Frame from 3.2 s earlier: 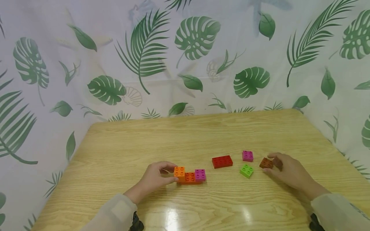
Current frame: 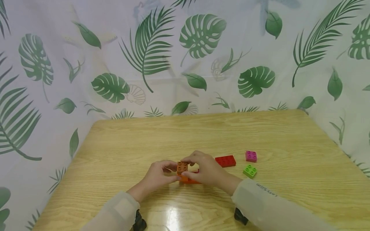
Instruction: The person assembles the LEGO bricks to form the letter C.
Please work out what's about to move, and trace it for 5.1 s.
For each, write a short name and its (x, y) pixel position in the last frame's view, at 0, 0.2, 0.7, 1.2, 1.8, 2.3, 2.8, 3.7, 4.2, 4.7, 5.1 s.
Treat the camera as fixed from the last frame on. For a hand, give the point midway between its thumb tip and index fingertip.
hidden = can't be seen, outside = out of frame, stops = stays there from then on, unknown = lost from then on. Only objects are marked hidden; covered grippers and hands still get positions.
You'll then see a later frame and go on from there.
lime green square brick: (250, 171) (250, 171) (250, 171) (250, 171) (250, 171) (250, 171) (250, 171) (251, 171) (250, 170) (249, 164) (239, 155)
right hand: (187, 164) (187, 165) (188, 165) (188, 165) (188, 164) (199, 163) (222, 162) (247, 164) (250, 166) (250, 161) (241, 153)

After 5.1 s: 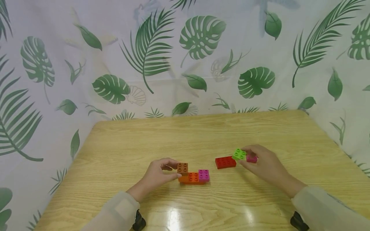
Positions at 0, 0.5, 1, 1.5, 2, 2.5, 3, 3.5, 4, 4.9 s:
lime green square brick: (239, 155) (217, 154) (198, 156) (186, 162) (182, 164) stops
right hand: (241, 153) (220, 152) (204, 154) (192, 159) (189, 161) (188, 163) (188, 163) (188, 163) (191, 162) (220, 156)

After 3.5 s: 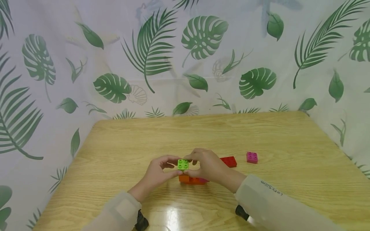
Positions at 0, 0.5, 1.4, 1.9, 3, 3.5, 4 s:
red rectangular brick: (229, 162) (229, 162) (229, 162) (227, 162) (216, 155) (203, 157) (195, 160)
right hand: (189, 163) (192, 162) (220, 156) (223, 157) (214, 154) (201, 155) (194, 159)

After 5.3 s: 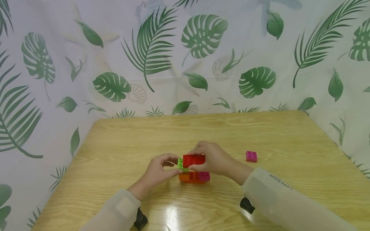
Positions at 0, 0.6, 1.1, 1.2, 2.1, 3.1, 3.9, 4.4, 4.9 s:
magenta square brick: (251, 156) (251, 156) (251, 156) (251, 156) (251, 156) (251, 156) (252, 156) (242, 154) (226, 159)
right hand: (193, 159) (193, 159) (194, 159) (194, 158) (220, 156) (245, 149) (249, 153) (240, 152) (226, 157)

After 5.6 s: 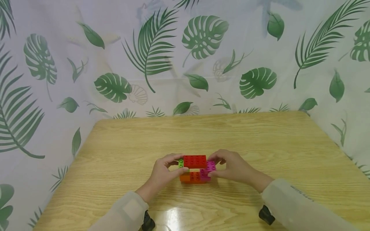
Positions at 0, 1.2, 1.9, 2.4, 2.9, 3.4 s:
left hand: (192, 158) (194, 158) (194, 158) (192, 159) (189, 165) unknown

